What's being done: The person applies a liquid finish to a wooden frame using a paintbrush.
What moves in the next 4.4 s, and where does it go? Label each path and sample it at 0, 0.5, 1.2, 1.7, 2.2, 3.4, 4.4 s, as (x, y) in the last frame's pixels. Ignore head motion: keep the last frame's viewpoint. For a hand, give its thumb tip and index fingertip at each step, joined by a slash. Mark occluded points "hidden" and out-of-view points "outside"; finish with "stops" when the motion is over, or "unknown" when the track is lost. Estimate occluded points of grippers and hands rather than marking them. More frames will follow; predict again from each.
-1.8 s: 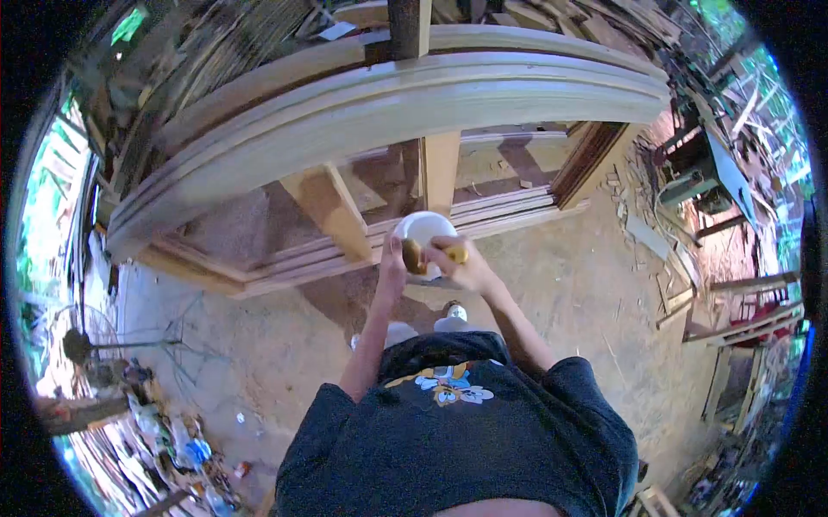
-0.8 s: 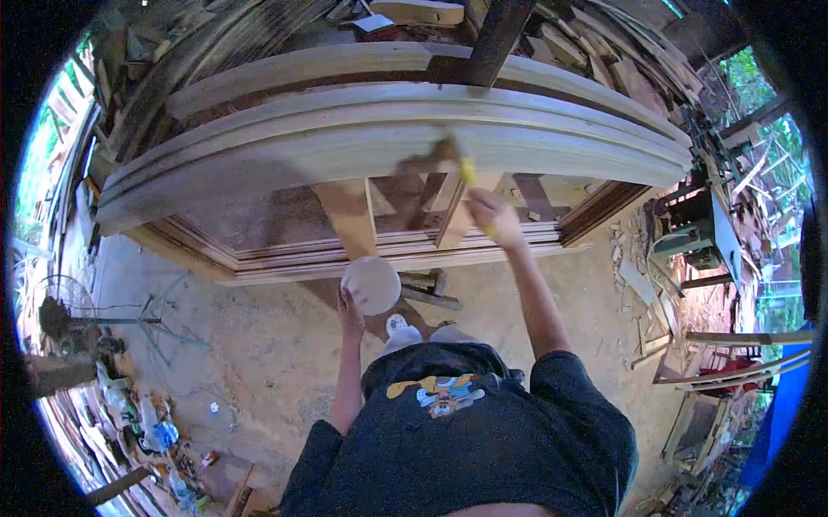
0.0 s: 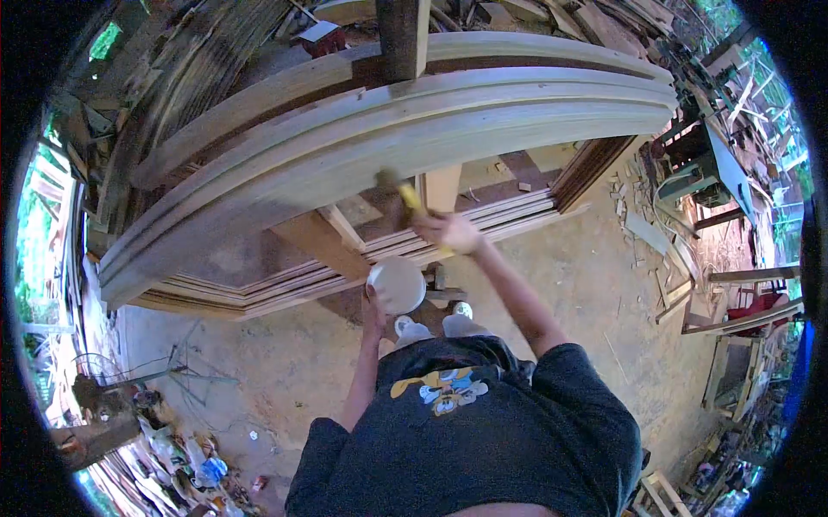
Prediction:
white plastic cup: (396, 286) (425, 285) (450, 309) (419, 299) (412, 275) (405, 273) (405, 277)
yellow-handled paintbrush: (411, 200) (410, 196) (484, 203) (449, 221) (451, 203) (449, 248) (442, 233)
left hand: (368, 284)/(374, 282) (417, 298)/(391, 282) (427, 309)/(425, 307) (400, 301)/(406, 299) (395, 283)/(401, 277) stops
right hand: (433, 237)/(420, 231) (421, 239)/(410, 230) (485, 216)/(484, 213) (452, 229)/(450, 226) (459, 214)/(456, 212) (449, 243)/(449, 244) (445, 229)/(444, 230)

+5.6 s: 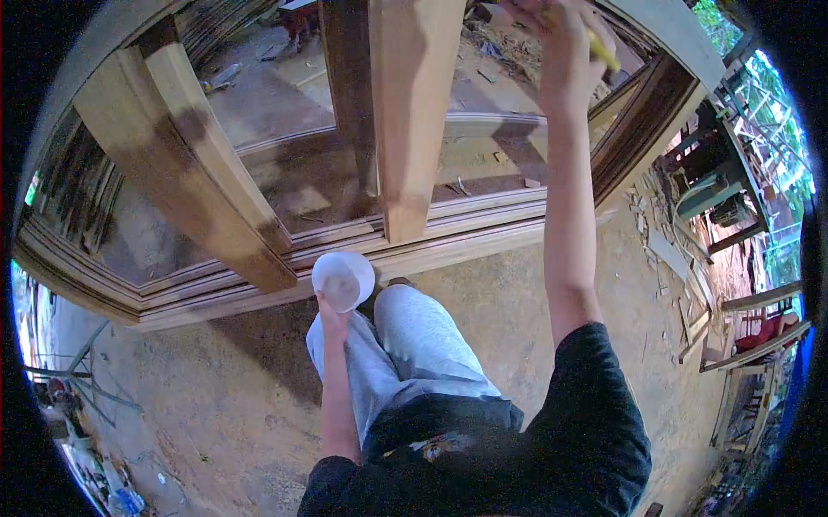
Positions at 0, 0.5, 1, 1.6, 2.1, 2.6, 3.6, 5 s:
white plastic cup: hidden (361, 282) (538, 145) (683, 124) (620, 164) (609, 142) (646, 166) (654, 136)
yellow-handled paintbrush: (576, 31) (423, 247) hidden hidden hidden (709, 21) outside (697, 61)
right hand: (548, 21)/(535, 18) (427, 249)/(426, 248) unknown

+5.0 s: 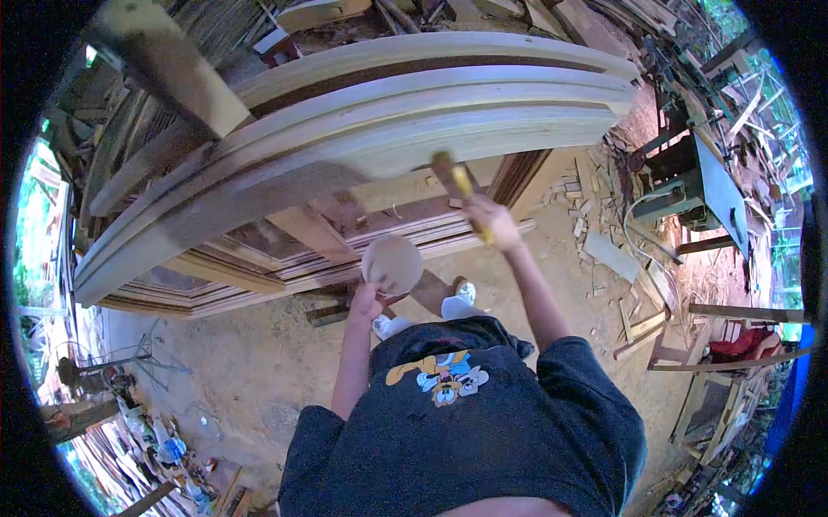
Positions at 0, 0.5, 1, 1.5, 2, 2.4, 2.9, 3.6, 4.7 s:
white plastic cup: (392, 265) (454, 272) (449, 260) (422, 261) (413, 262) (405, 264) (410, 264) (418, 268) (396, 265)
yellow-handled paintbrush: (463, 187) (419, 205) (564, 159) (401, 187) (484, 134) (512, 110) (400, 160) (542, 176) (436, 166)
left hand: (383, 287)/(378, 265) (449, 283)/(438, 264) (443, 282)/(435, 265) (413, 275)/(415, 268) (404, 277)/(405, 268) (396, 281)/(398, 272) (399, 277)/(402, 270) (408, 287)/(410, 279) (385, 274)/(388, 272)
right hand: (470, 221)/(462, 211) (437, 238)/(427, 228) (553, 182)/(552, 180) (420, 222)/(405, 214) (504, 123)/(491, 129) (524, 98)/(516, 101) (394, 200)/(385, 184) (526, 198)/(523, 190) (449, 200)/(443, 193)

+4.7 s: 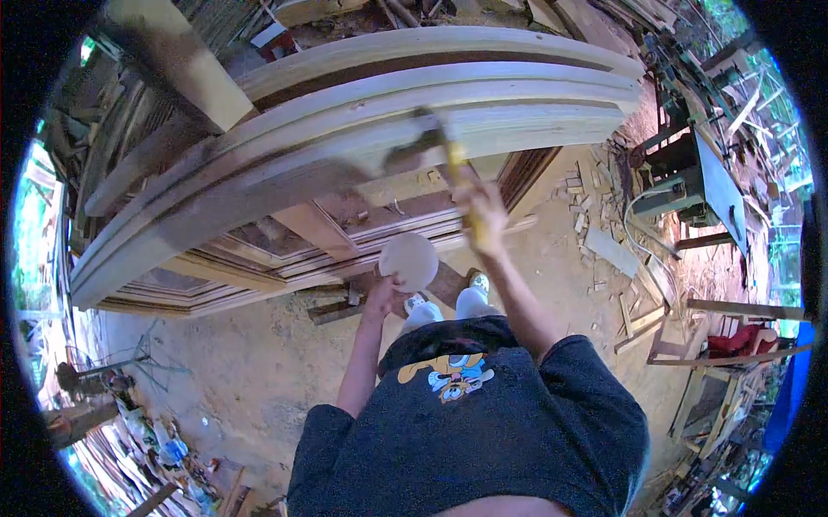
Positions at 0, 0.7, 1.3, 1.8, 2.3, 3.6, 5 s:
white plastic cup: (408, 262) (414, 274) (422, 266) (437, 251) (482, 246) (531, 235) (526, 220)
yellow-handled paintbrush: (455, 163) (525, 159) (500, 175) (390, 237) (599, 166) (596, 150) (588, 100)
left hand: (397, 271)/(398, 269) (401, 284)/(403, 279) (410, 279)/(413, 271) (412, 281)/(414, 271) (476, 263)/(467, 249) (531, 249)/(517, 235) (521, 238)/(510, 213)
right hand: (469, 197)/(462, 190) (523, 182)/(525, 175) (508, 206)/(504, 194) (407, 262)/(391, 244) (599, 189)/(598, 178) (604, 179)/(600, 166) (603, 83)/(597, 87)

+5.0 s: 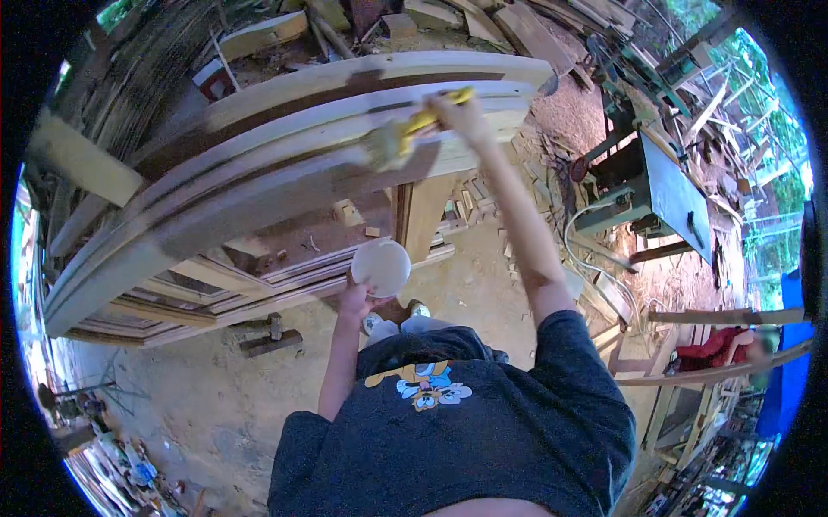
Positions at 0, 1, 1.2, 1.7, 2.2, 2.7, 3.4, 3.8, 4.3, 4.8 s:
white plastic cup: (380, 268) (381, 279) (388, 283) (386, 287) (399, 292) (393, 281) (391, 278) (389, 289) stops
yellow-handled paintbrush: (413, 127) (486, 198) (502, 192) (446, 190) (378, 214) (519, 184) (414, 274) (349, 238) (521, 173) (479, 119)
left hand: (373, 288)/(364, 261) (373, 297)/(366, 279) (378, 298)/(374, 284) (378, 304)/(371, 285) (388, 303)/(387, 293) (383, 299)/(385, 290) (390, 295)/(380, 275) (384, 302)/(376, 282) (385, 307)/(379, 293) (382, 307)/(378, 291)
right hand: (431, 99)/(428, 106) (489, 220)/(489, 213) (509, 216)/(501, 211) (463, 221)/(457, 210) (401, 242)/(393, 224) (520, 204)/(519, 198) (416, 286)/(414, 279) (374, 256)/(368, 246) (529, 180)/(526, 176) (503, 97)/(502, 100)

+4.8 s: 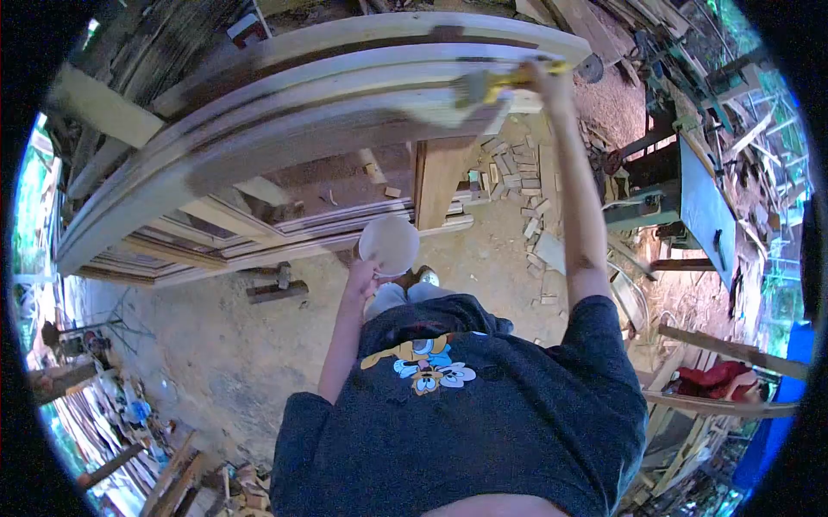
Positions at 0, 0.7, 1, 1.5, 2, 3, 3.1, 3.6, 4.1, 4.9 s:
white plastic cup: (388, 246) (388, 241) (391, 248) (402, 242) (404, 237) (427, 242) (432, 244) (397, 277) (389, 252) (385, 258)
yellow-handled paintbrush: (501, 81) (357, 165) (532, 160) (390, 158) (485, 195) (448, 240) (442, 251) (447, 169) (438, 224) (455, 211)
left hand: (379, 264)/(379, 248) (379, 258)/(367, 238) (381, 266)/(379, 249) (389, 251)/(383, 235) (390, 253)/(389, 234) (418, 255)/(410, 235) (422, 256)/(415, 237) (390, 287)/(382, 273) (387, 266)/(378, 248) (382, 272)/(377, 255)
right hand: (528, 61)/(527, 64) (376, 201)/(365, 189) (530, 184)/(532, 173) (402, 183)/(394, 170) (514, 202)/(512, 198) (449, 249)/(447, 241) (446, 254)/(444, 253) (448, 192)/(447, 193) (434, 228)/(435, 228) (457, 209)/(458, 212)

